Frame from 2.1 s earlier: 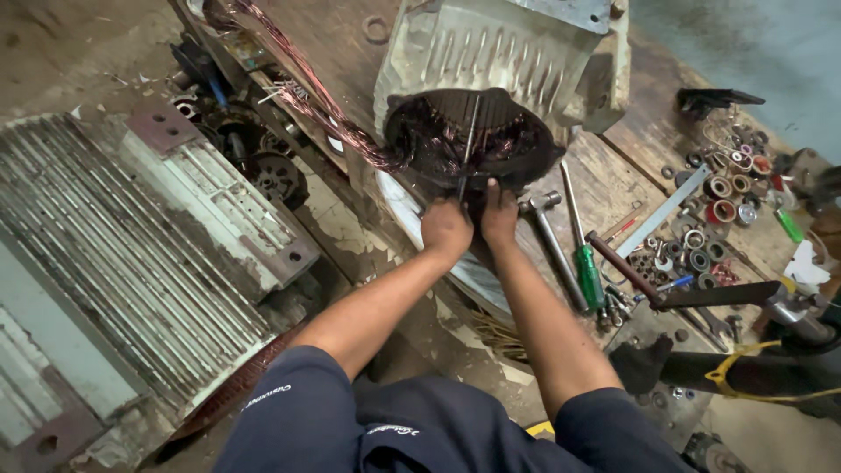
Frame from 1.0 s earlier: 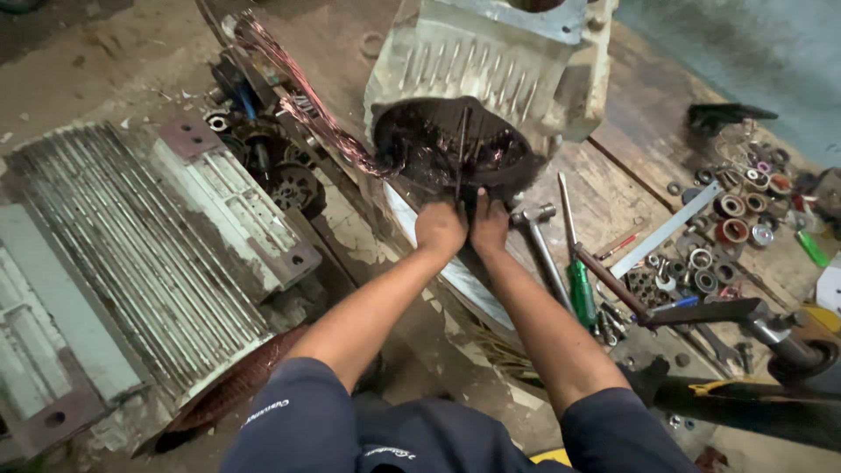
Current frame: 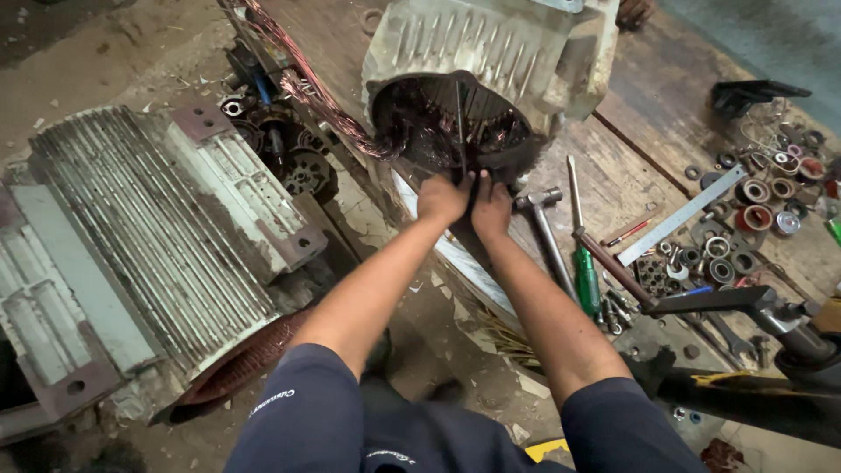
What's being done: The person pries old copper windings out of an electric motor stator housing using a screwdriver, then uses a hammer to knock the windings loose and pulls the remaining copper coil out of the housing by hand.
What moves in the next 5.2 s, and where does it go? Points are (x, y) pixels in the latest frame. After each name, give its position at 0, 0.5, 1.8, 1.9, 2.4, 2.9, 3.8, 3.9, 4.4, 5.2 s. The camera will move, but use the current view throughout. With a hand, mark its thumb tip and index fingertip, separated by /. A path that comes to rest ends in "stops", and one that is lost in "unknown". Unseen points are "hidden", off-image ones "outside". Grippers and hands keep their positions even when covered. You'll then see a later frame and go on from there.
grey finned motor stator housing: (476, 68) (476, 68) (476, 68) (476, 68) (476, 52) (468, 44) (477, 51) (478, 50) (478, 49) (477, 57)
black-handled screwdriver: (463, 147) (470, 151) (473, 152) (473, 151) (481, 150) (489, 140) (487, 144) (487, 143) (484, 143) (478, 151)
left hand: (475, 170)/(458, 178) (484, 167)/(484, 190) (482, 164)/(485, 188) (481, 167)/(484, 189) (489, 164)/(492, 200) (497, 158)/(492, 191) (493, 164)/(494, 191) (493, 164)/(494, 191) (492, 158)/(503, 190) (480, 169)/(469, 192)
right hand: (481, 160)/(483, 180) (487, 164)/(489, 184) (482, 168)/(482, 153) (481, 169)/(481, 153) (483, 162)/(489, 154) (488, 157)/(487, 178) (492, 156)/(492, 181) (492, 156)/(491, 180) (491, 156)/(484, 181) (481, 171)/(484, 145)

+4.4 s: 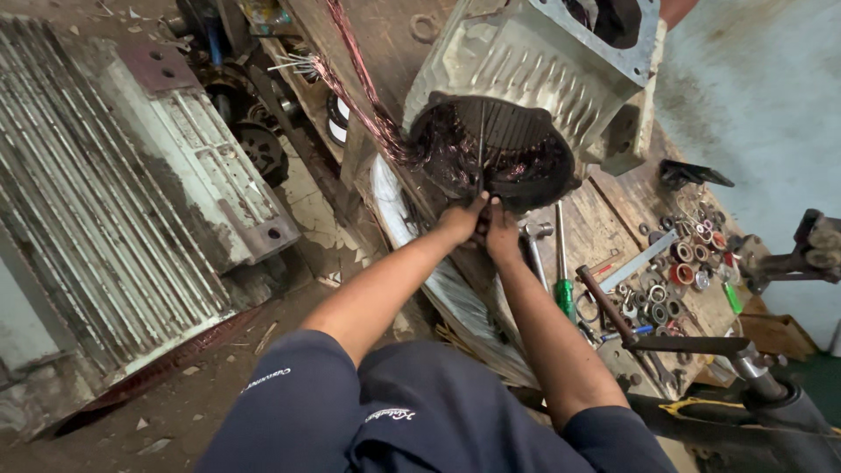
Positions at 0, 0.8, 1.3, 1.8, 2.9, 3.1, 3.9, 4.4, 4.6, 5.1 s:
grey finned motor stator housing: (528, 89) (522, 95) (523, 97) (525, 97) (525, 97) (525, 97) (525, 97) (527, 103) (528, 105) (520, 107)
black-handled screwdriver: (480, 168) (471, 174) (468, 160) (461, 157) (479, 164) hidden hidden hidden hidden hidden
bundle of copper windings: (397, 147) (397, 147) (397, 147) (397, 147) (397, 147) (392, 152) (389, 147) (401, 166) (406, 174) (409, 176)
left hand: (491, 185)/(491, 216) (477, 193)/(456, 212) (460, 195)/(449, 195) (444, 196)/(438, 195) (441, 218)/(437, 191) (451, 190)/(451, 182) (461, 210)/(483, 184) (487, 225)/(482, 216) (502, 219)/(498, 213) (501, 227)/(499, 215)
right hand: (495, 184)/(478, 205) (481, 196)/(488, 172) (476, 192)/(477, 174) (473, 186)/(465, 190) (477, 193)/(474, 201) (483, 195)/(481, 214) (499, 34)/(554, 22) (545, 82)/(562, 80) (554, 95)/(573, 90) (556, 91)/(580, 86)

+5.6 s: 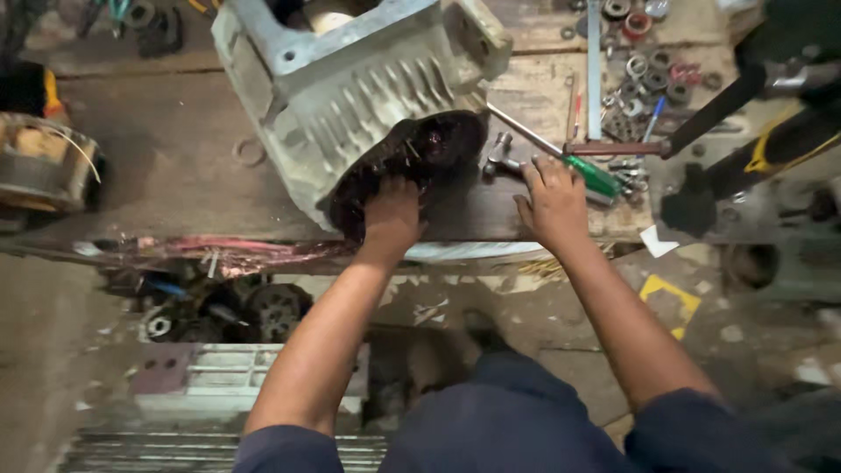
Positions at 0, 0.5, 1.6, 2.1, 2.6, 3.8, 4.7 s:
steel ball-peen hammer: (523, 171) (524, 199) (432, 239) (450, 240) (434, 242) (447, 263) (441, 253)
left hand: (424, 222)/(411, 193) (399, 210)/(398, 194) (393, 208)/(392, 191) (391, 208)/(390, 197) (391, 211)/(389, 203) (326, 176)/(265, 95) (385, 205)/(402, 182)
right hand: (521, 197)/(526, 164) (530, 215)/(541, 217) (446, 237)/(434, 246) (448, 241)/(434, 250) (438, 247)/(423, 258) (448, 267)/(448, 273) (445, 262)/(428, 268)

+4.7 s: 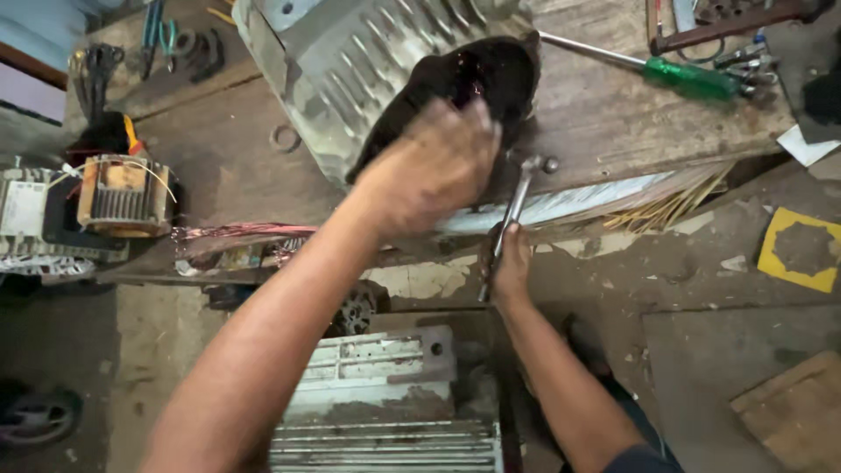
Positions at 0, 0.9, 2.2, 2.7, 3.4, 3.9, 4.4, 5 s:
grey finned motor stator housing: (394, 68) (394, 68) (394, 68) (394, 68) (394, 68) (394, 68) (382, 49) (374, 45)
steel ball-peen hammer: (510, 218) (545, 234) (481, 220) (507, 225) (573, 125) hidden hidden hidden
bundle of copper windings: (305, 233) (401, 210) (394, 212) (385, 212) (381, 231) (388, 224) (385, 219) (378, 224)
left hand: (438, 169)/(452, 139) (402, 210)/(397, 193) (404, 204)/(400, 187) (401, 193)/(402, 173) (434, 186)/(426, 174) (438, 170)/(437, 174) (464, 157)/(456, 161) (454, 166)/(451, 171)
right hand: (516, 226)/(498, 236) (542, 234)/(518, 239) (507, 223)/(482, 229) (512, 215)/(498, 245) (604, 147)/(591, 125) (433, 53)/outside (373, 30)/outside (361, 39)/outside

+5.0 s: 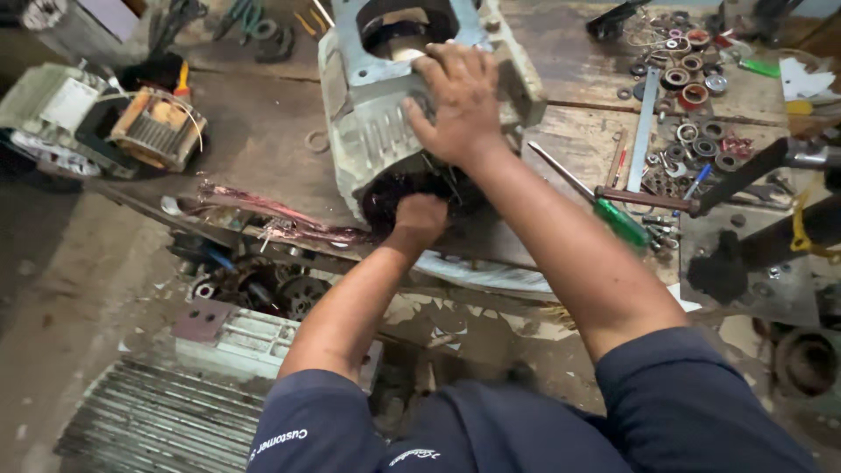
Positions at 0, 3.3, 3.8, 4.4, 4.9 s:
grey finned motor stator housing: (414, 112) hidden hidden (423, 129) (423, 129)
bundle of copper windings: (361, 236) (391, 238) (387, 237) (386, 241) (372, 261)
left hand: (441, 216)/(437, 219) (463, 216)/(463, 208) (469, 224)/(459, 204) (458, 218)/(461, 204) (449, 231)/(444, 215)

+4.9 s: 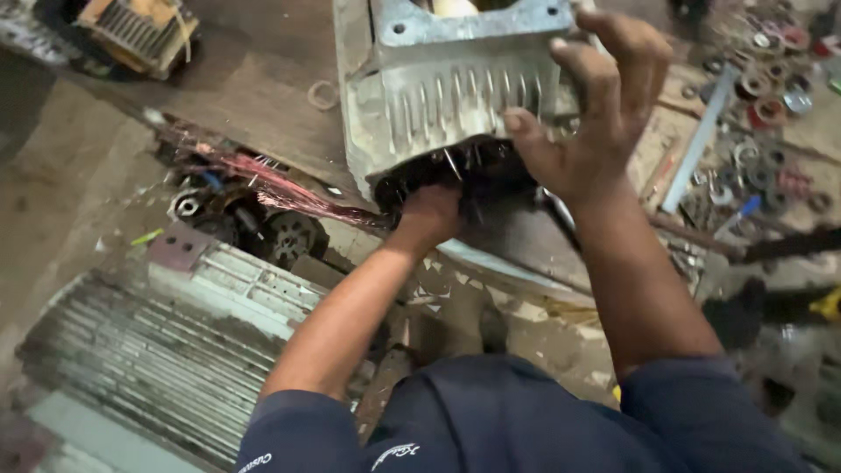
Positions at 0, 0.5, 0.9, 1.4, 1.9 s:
left hand: (460, 209)/(458, 189) (452, 218)/(446, 205) (457, 228)/(451, 208) (480, 312)/(465, 289) (468, 197)/(460, 199)
right hand: (498, 108)/(554, 42) (449, 205)/(463, 191) (430, 149)/(436, 131) (451, 174)/(454, 154) (542, 72)/(565, 65)

